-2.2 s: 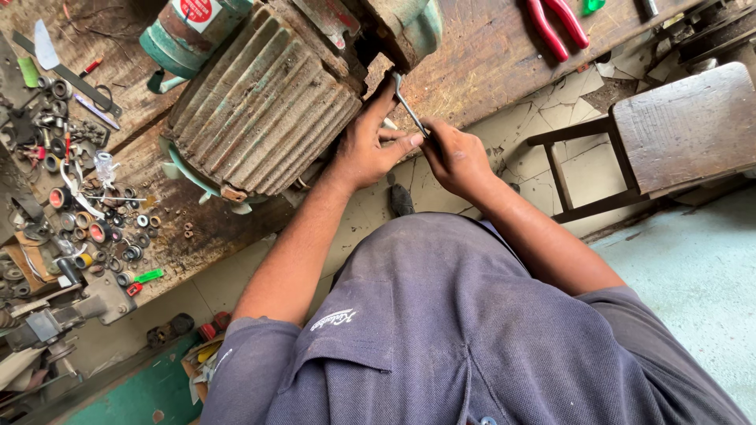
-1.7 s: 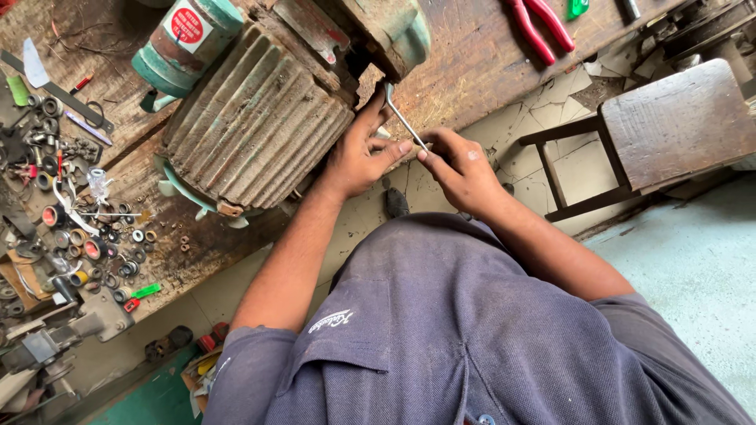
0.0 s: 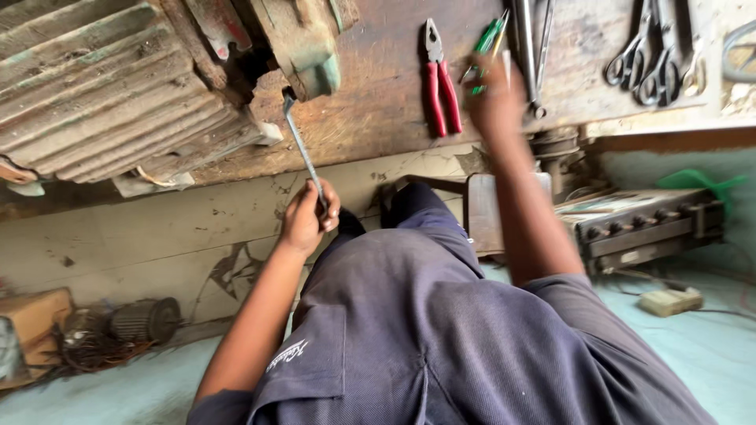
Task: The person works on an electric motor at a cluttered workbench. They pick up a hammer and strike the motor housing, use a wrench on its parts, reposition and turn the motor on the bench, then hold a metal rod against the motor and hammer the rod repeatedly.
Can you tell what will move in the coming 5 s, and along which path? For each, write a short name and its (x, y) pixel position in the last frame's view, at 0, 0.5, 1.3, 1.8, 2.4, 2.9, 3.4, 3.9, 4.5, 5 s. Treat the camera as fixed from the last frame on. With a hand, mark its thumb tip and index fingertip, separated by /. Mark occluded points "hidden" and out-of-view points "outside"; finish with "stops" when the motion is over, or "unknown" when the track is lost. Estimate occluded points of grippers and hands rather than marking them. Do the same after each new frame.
silver ring wrench: (304, 153) (312, 130) (335, 110) (326, 83) (327, 100) (319, 94) (315, 85) (305, 179) (497, 69) (536, 50)
ball-peen hammer: (526, 47) outside (282, 118) (248, 66) (267, 93) (263, 65) (259, 85) outside (566, 24) (578, 37)
left hand: (309, 182)/(326, 197) (340, 159)/(334, 162) (362, 146)/(348, 132) (358, 142)/(340, 122) (357, 151)/(342, 130) (349, 149)/(338, 133) (350, 143)/(333, 123) (336, 200)/(331, 206) (479, 103)/(471, 89) (520, 107)/(510, 65)
right hand: (457, 71)/(458, 57) outside (336, 76)/(281, 65) (308, 8)/(253, 26) (306, 26)/(251, 41) (306, 14)/(258, 16) (315, 35)/(260, 42) outside (556, 65)/(571, 22) (560, 77)/(577, 36)

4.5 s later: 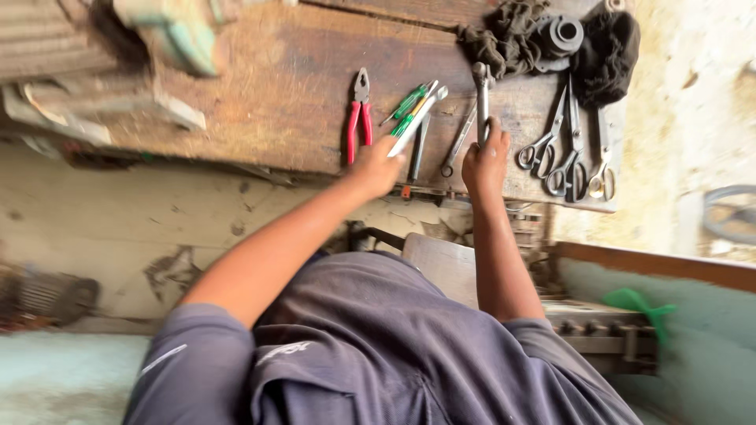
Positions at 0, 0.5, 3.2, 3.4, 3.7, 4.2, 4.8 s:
silver ring wrench: (413, 125) (461, 121) (444, 117) stops
ball-peen hammer: (483, 106) (497, 122) (497, 133) (497, 133) (497, 133) (497, 133) (501, 117)
metal rod (chisel): (419, 151) (419, 151) hidden hidden (156, 52) (114, 63) (146, 52)
left hand: (402, 156)/(400, 143) (446, 174)/(444, 135) unknown
right hand: (478, 142)/(491, 107) (484, 155)/(499, 122) unknown

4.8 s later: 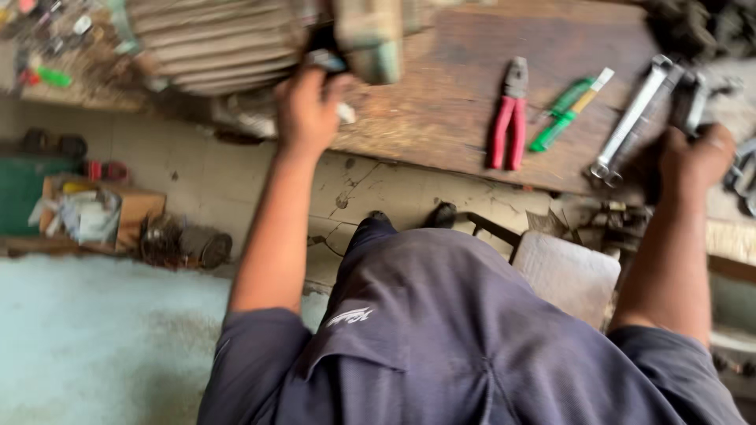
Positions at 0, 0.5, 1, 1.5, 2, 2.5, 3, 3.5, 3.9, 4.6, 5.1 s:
ball-peen hammer: (692, 116) (629, 127) (488, 149) (489, 147) (421, 114) (417, 113) (456, 145) (494, 154) (476, 153) (473, 166) (452, 151)
metal rod (chisel): (326, 61) (367, 59) (373, 72) (365, 72) (401, 69) (413, 71) (409, 74) (397, 84) (350, 78) (364, 77) (373, 71)
left hand: (346, 77)/(337, 77) (368, 68)/(363, 44) (371, 76)/(366, 58) (369, 78)/(359, 56) (387, 70)/(386, 49) (398, 76)/(395, 48) (390, 72)/(396, 51) (377, 88)/(382, 71) (349, 83)/(339, 66) (366, 83)/(356, 57) (368, 75)/(363, 55)
right hand: (673, 126)/(700, 125) (638, 166)/(643, 164) (513, 179)/(524, 169) (512, 169)/(523, 161) (465, 139)/(479, 125) (469, 145)/(488, 121) (485, 176)/(497, 147) (490, 189)/(516, 163) (485, 184)/(506, 173) (478, 188)/(499, 178) (475, 172)/(489, 159)

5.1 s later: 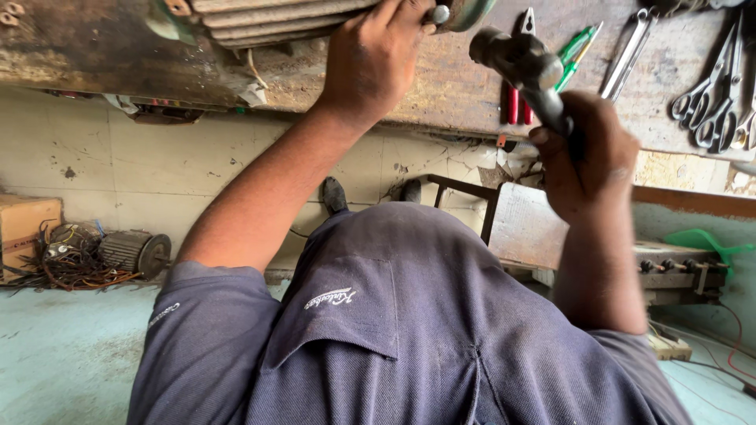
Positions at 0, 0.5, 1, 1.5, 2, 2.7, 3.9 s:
ball-peen hammer: (543, 102) (602, 51) (499, 44) (565, 97) (590, 66) (616, 3) (616, 3)
metal rod (chisel): (433, 15) (447, 4) (391, 66) (340, 122) (180, 126) (238, 125) hidden
electric pump motor with metal stand: (272, 19) (272, 19) (272, 19) (272, 19) (272, 19) (272, 19) outside
left hand: (422, 22)/outside (430, 13)/outside (417, 6)/outside (348, 126)/(347, 116) (190, 110)/(189, 110) (222, 87)/(229, 100) (187, 64)/(179, 44)
right hand: (551, 124)/(568, 109) (562, 72)/(579, 41) (542, 84)/(550, 71) (563, 133)/(571, 113) (576, 73)/(576, 72) outside outside

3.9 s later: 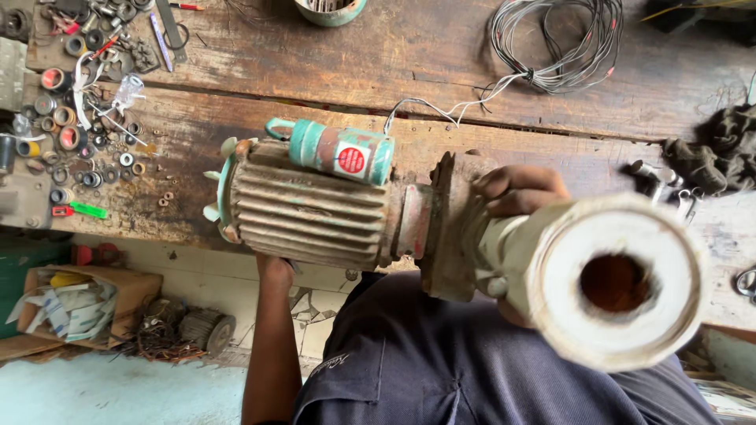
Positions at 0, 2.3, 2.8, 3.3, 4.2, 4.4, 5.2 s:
metal rod (chisel): hidden (254, 202) (261, 207) (239, 260) (260, 72) (282, 84) hidden
electric pump motor with metal stand: (313, 210) (354, 122) (347, 126) (347, 121) (347, 121) (347, 127) (341, 130)
left hand: (271, 234)/(269, 212) (273, 190)/(266, 216) (284, 199)/(276, 223) (228, 235)/(239, 244) (271, 61)/(288, 51) (290, 64)/(314, 67) (274, 110)/(296, 102)

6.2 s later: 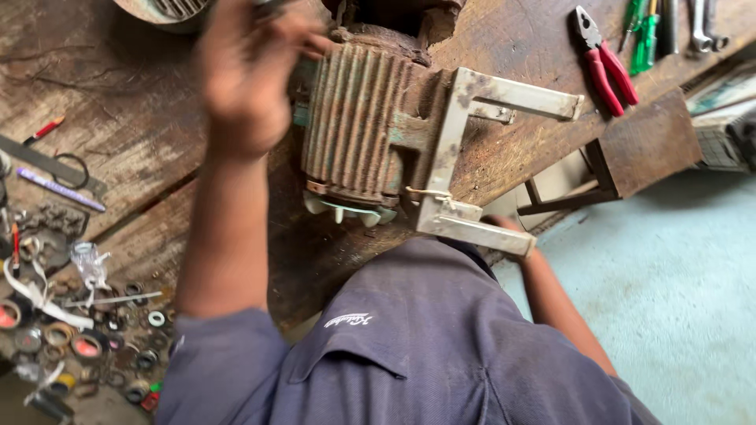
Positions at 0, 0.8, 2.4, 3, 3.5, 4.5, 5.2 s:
metal rod (chisel): (267, 8) hidden hidden (338, 122) (541, 285) hidden (500, 106)
electric pump motor with metal stand: (358, 124) (367, 126) (446, 160) (416, 171) (404, 189) stops
right hand: (475, 210)/(472, 204) (459, 241)/(484, 227) (563, 260)/(583, 238) (532, 252)/(546, 234) (505, 270)/(512, 256) (592, 65)/(581, 90) (602, 121)/(574, 124)

